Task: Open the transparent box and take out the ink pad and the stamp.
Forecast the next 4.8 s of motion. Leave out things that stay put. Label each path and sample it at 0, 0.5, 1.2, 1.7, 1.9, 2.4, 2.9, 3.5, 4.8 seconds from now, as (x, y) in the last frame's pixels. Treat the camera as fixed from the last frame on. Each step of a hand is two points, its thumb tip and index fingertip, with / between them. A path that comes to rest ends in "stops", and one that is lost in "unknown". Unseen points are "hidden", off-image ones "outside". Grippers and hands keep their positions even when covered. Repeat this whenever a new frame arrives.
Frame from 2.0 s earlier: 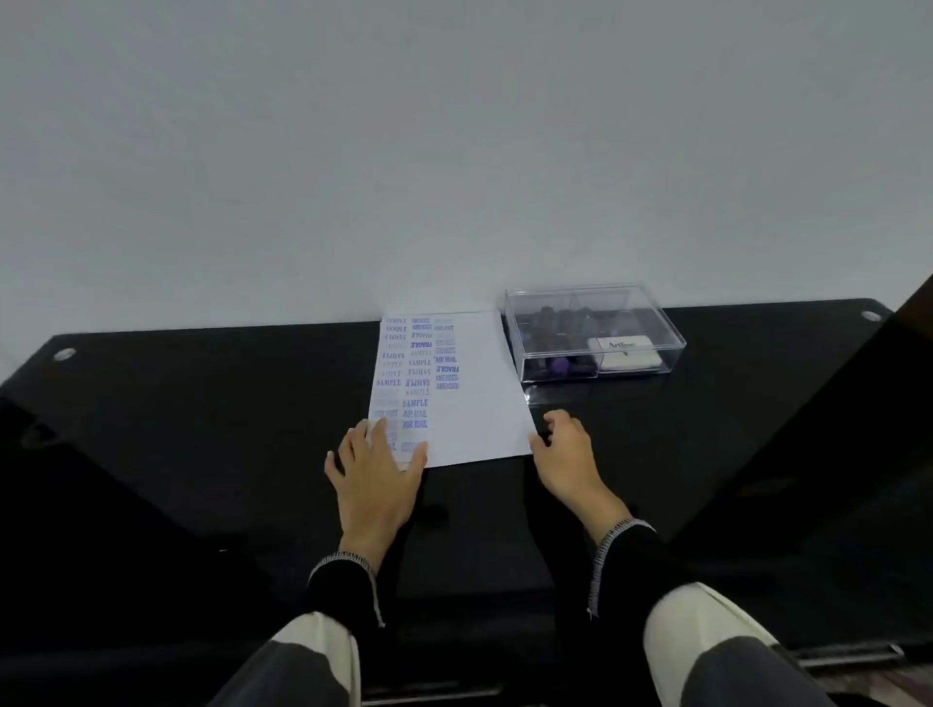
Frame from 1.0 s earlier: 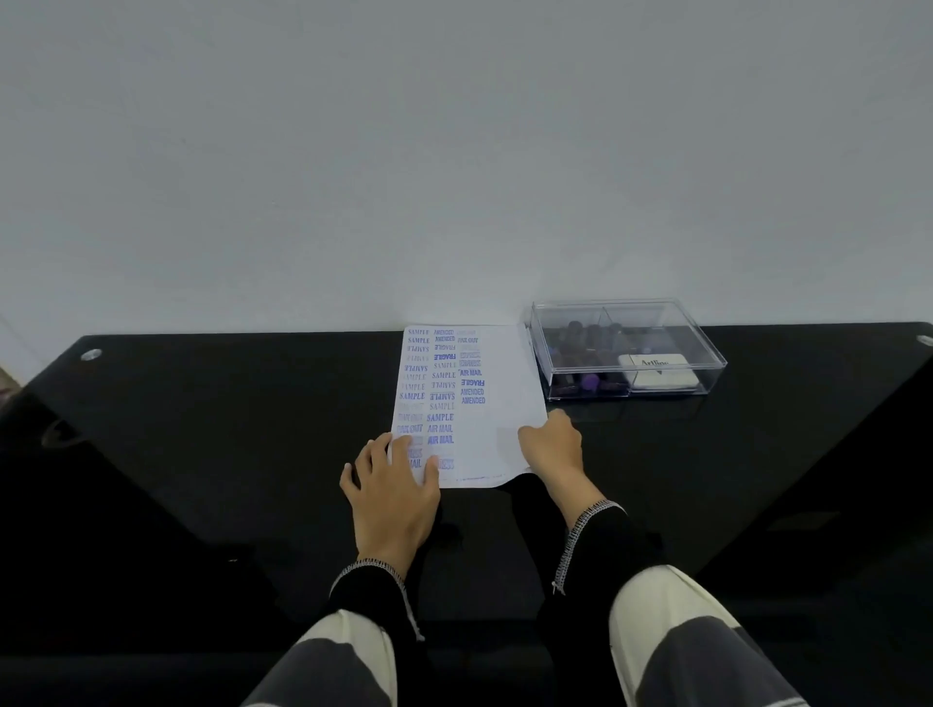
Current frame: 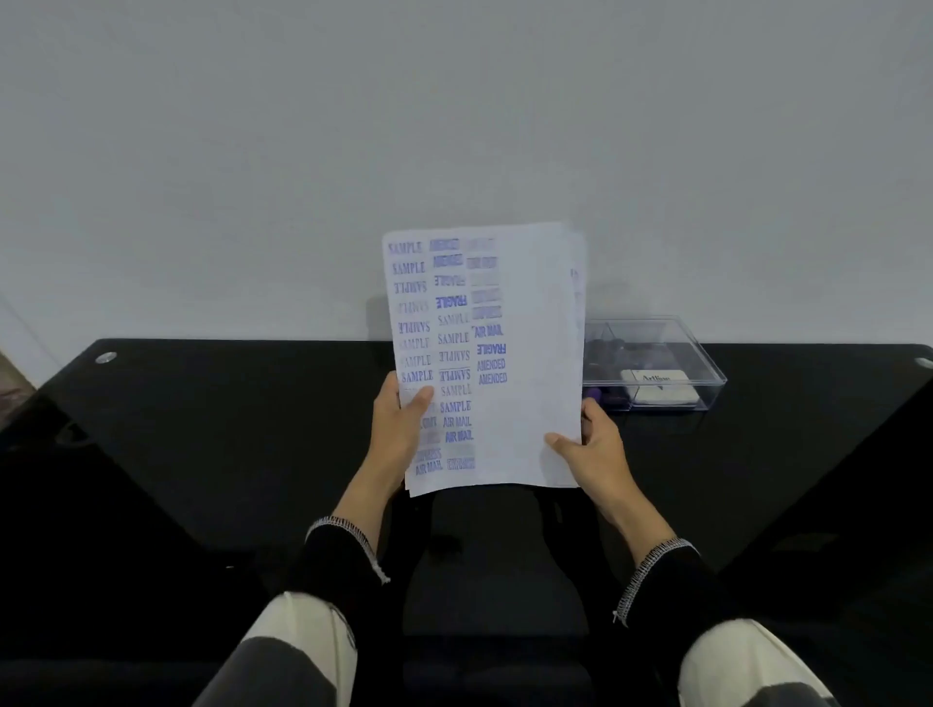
stack of white paper with blue stamp marks: (488, 357) (496, 360) (462, 484) (446, 489) stops
transparent compartment box: (641, 378) (641, 378) (641, 378) (641, 378) (641, 378) (630, 365) (659, 425) (656, 449) (656, 449)
transparent box lid: (643, 350) (643, 350) (643, 350) (643, 350) (643, 350) (634, 340) (665, 398) (656, 382) (616, 375)
Artline ink pad: (659, 386) (659, 386) (659, 386) (659, 386) (659, 386) (662, 380) (696, 442) (701, 461) (710, 470)
black stamp with purple top: (592, 395) (592, 395) (592, 395) (592, 395) (592, 395) (598, 388) (627, 452) (643, 474) (643, 474)
left hand: (427, 385)/(426, 374) (416, 411)/(416, 405) (382, 508)/(373, 490) (530, 430)/(531, 411) (562, 400)/(548, 379) (562, 396)/(554, 368) (541, 432)/(557, 435) (549, 393)/(540, 373) (528, 388)/(530, 376)
right hand: (548, 431)/(552, 404) (559, 434)/(556, 409) (536, 523)/(540, 505) (657, 442)/(667, 426) (706, 408)/(720, 404) (713, 379)/(705, 381) (755, 448)/(746, 449) (778, 404)/(750, 395) (665, 463)/(684, 506)

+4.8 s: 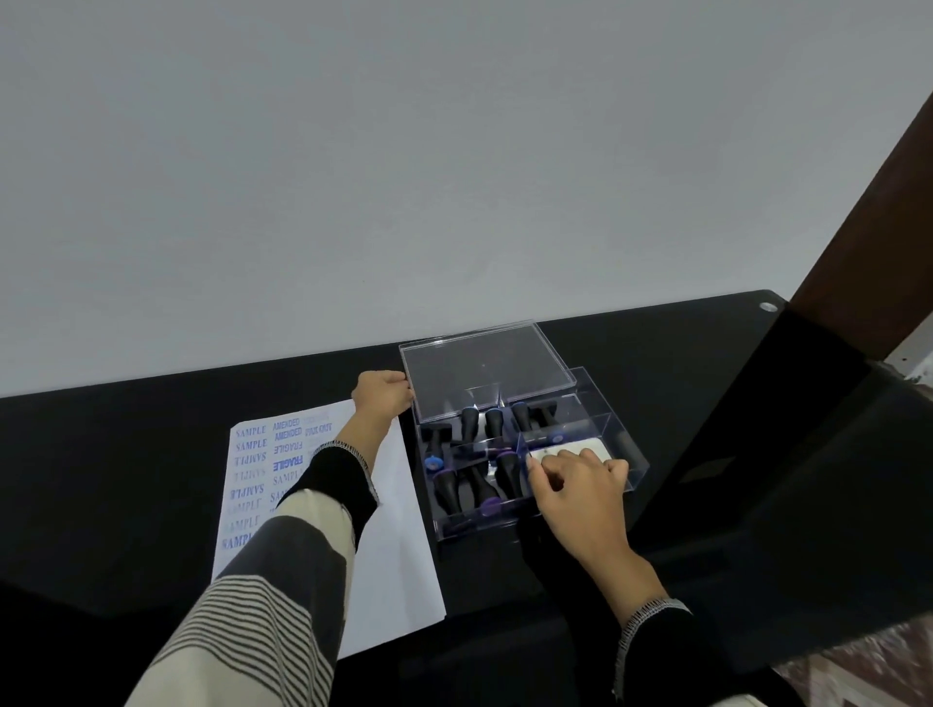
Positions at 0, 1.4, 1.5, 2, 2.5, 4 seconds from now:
Artline ink pad: (571, 459) (488, 436) (480, 459) (466, 476) (469, 593) (533, 626)
left hand: (404, 394)/(406, 380) (346, 483)/(306, 469) (335, 496)/(274, 485) (339, 505)/(263, 485) (463, 587)/(427, 498) (322, 562)/(306, 537)
right hand: (534, 457)/(551, 500) (489, 420)/(493, 401) (498, 426)/(515, 415) (490, 434)/(510, 426) (500, 525)/(505, 498) (570, 526)/(573, 513)

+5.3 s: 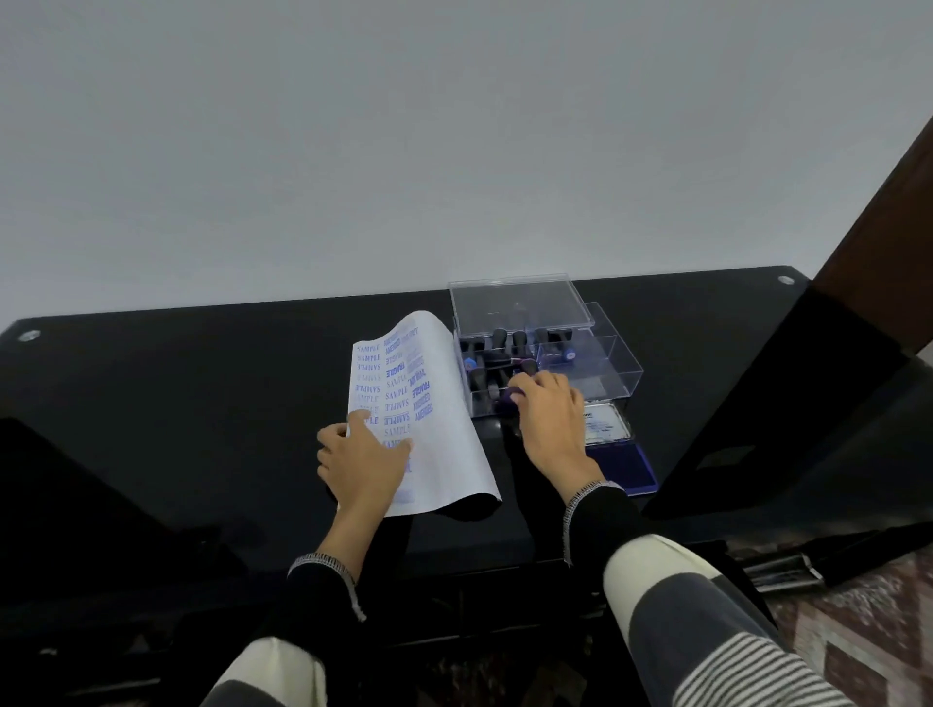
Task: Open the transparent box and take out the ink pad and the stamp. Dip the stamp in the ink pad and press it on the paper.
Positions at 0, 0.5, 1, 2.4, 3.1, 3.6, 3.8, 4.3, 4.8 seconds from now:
stack of white paper with blue stamp marks: (418, 411) (429, 418) (433, 440) stops
transparent compartment box: (547, 363) (591, 359) stops
black stamp with purple top: hidden hidden hidden hidden (626, 433) (608, 451) stops
left hand: (409, 440)/(365, 415) (383, 444)/(360, 421) (378, 456)/(363, 430) (388, 425)/(372, 401) (387, 433)/(386, 428) (407, 438)/(408, 433) (506, 459)/(504, 436) (583, 516)/(560, 440) (595, 505)/(564, 443)
right hand: (521, 391)/(515, 382) (574, 386)/(562, 386) (568, 389)/(557, 387) (564, 373)/(575, 357) (620, 430)/(623, 420) (616, 472)/(604, 453) (609, 460)/(606, 453) stops

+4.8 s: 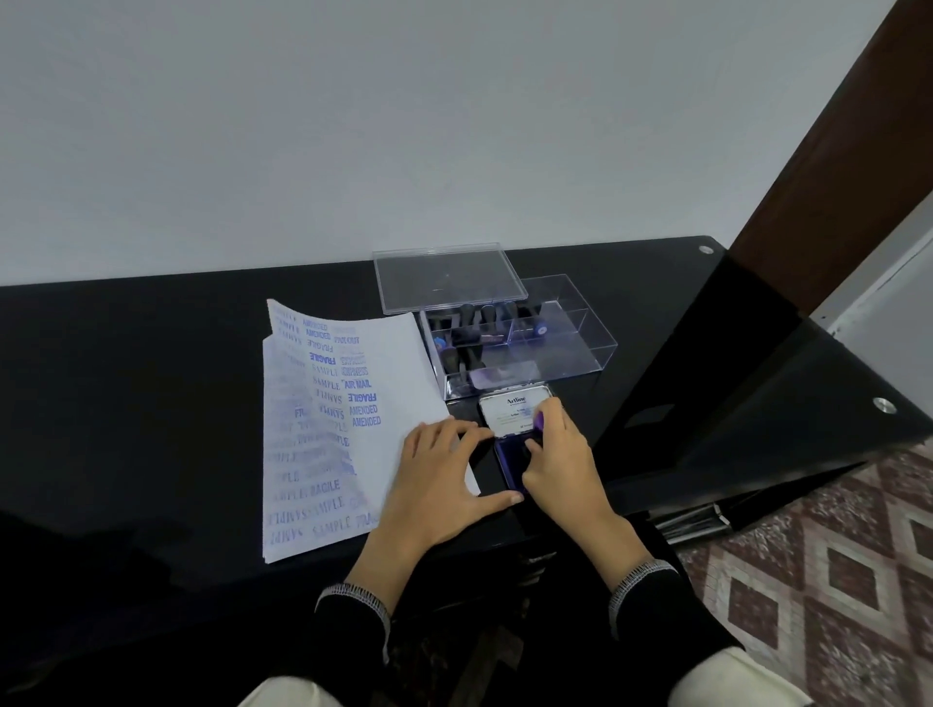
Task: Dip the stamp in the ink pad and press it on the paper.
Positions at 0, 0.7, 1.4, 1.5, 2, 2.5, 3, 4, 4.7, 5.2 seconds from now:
black stamp with purple top: (538, 430) (535, 428) (541, 432) (533, 426) (541, 428) (544, 437) (543, 437) (377, 414) (363, 420) (363, 422)
left hand: (526, 490)/(496, 425) (522, 488)/(494, 425) (516, 484)/(493, 425) (517, 484)/(493, 425) (514, 483)/(492, 424) (515, 484)/(493, 424) (508, 476)/(493, 427) (290, 465)/(302, 428) (302, 467)/(331, 425) (307, 467)/(332, 427)
right hand: (537, 447)/(536, 433) (537, 448)/(537, 431) (537, 450)/(539, 434) (536, 448)/(535, 425) (542, 451)/(539, 429) (537, 453)/(541, 438) (537, 447)/(541, 438) (363, 414)/(370, 400) (350, 422)/(358, 407) (350, 425)/(357, 405)

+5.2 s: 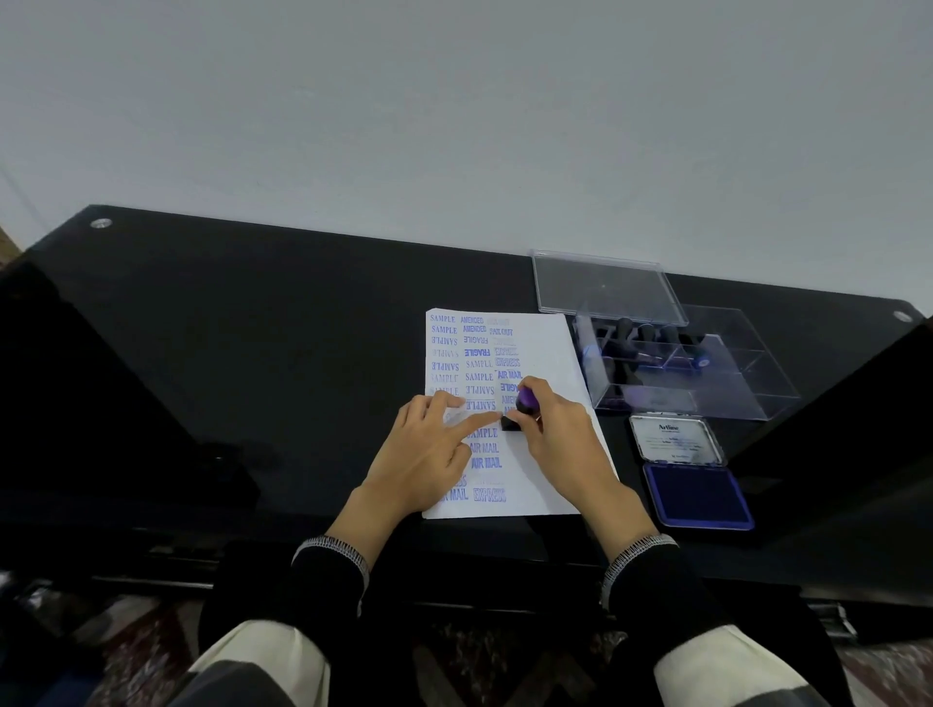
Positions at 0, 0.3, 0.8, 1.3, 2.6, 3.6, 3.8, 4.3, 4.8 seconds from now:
left hand: (464, 436)/(491, 405) (465, 436)/(490, 410) (464, 436)/(492, 416) (443, 421)/(449, 398) stops
right hand: (512, 408)/(520, 391) (509, 410)/(518, 393) (504, 406)/(513, 394) (507, 403)/(509, 395) (505, 399)/(509, 380) stops

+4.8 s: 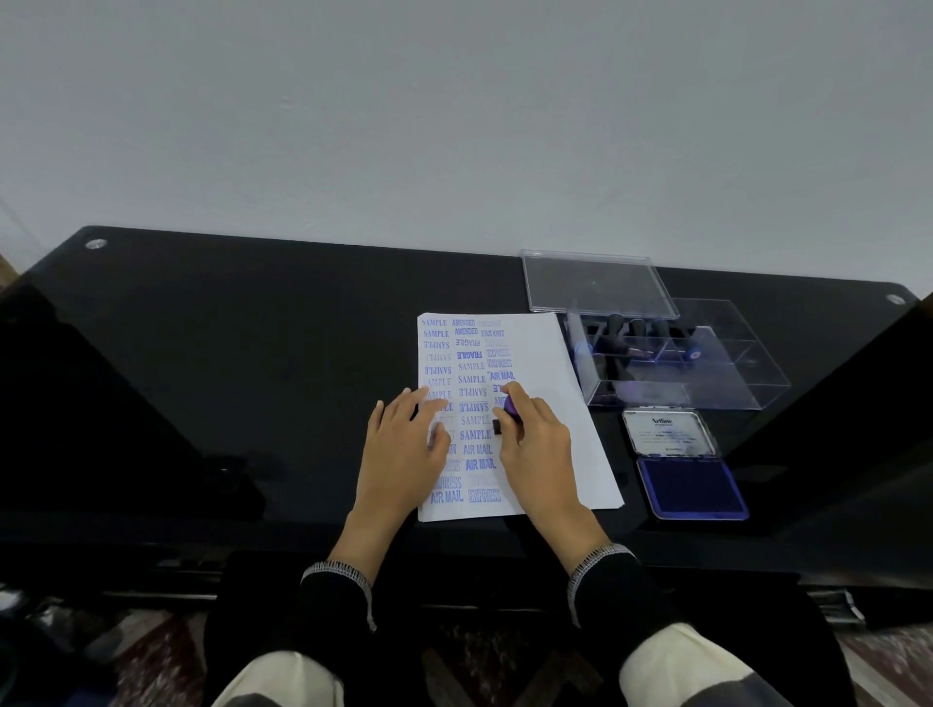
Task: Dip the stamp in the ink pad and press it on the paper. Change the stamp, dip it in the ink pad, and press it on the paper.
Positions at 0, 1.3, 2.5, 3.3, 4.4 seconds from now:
black stamp with purple top: (507, 413) (507, 412) (593, 421) (577, 419) (716, 354)
left hand: (437, 424)/(441, 399) (437, 425)/(441, 400) (436, 422)/(442, 403) (436, 422)/(442, 401) (526, 433)/(504, 401)
right hand: (500, 411)/(506, 380) (501, 407)/(504, 379) (609, 412)/(603, 402) (590, 410)/(591, 398) (709, 348)/(724, 335)

